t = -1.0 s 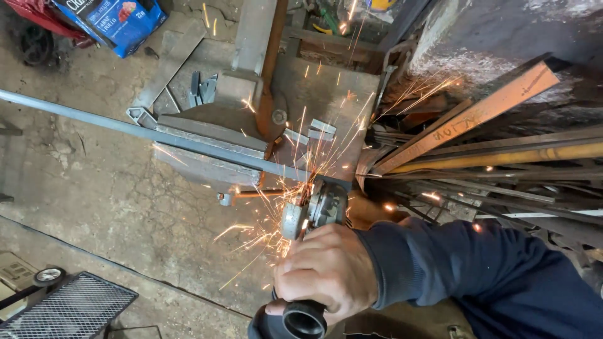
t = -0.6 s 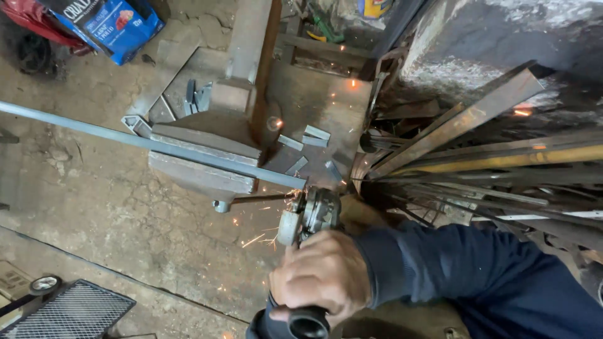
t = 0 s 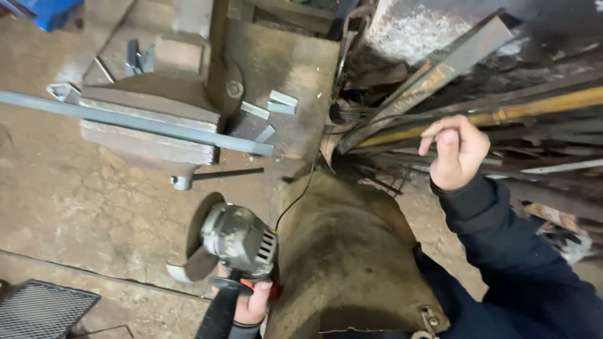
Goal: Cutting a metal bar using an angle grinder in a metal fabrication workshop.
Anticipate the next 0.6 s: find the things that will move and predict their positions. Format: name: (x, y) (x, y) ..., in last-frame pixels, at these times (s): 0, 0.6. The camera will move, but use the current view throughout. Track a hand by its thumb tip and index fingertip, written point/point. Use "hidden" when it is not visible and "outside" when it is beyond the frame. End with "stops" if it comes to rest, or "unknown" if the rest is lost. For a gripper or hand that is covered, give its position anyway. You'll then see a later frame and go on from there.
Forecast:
angle grinder: (237, 243) (260, 226)
left hand: (265, 280)/(257, 264) (281, 268)/(269, 260)
right hand: (449, 133)/(432, 131) (331, 241)/(340, 228)

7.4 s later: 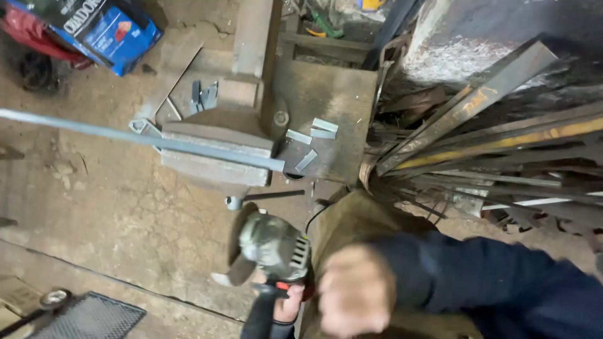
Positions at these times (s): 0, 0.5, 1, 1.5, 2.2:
angle grinder: (273, 249) (250, 293) (351, 233) (333, 199) (332, 230)
left hand: outside/(291, 324) (282, 328)/(281, 280) (300, 296)/(325, 270) (318, 273)/(326, 242) (333, 319)/(319, 277)
right hand: (311, 317)/(344, 294) (362, 300)/(352, 239) (393, 269)/(386, 214) (385, 235)/(359, 179) (321, 250)/(327, 229)

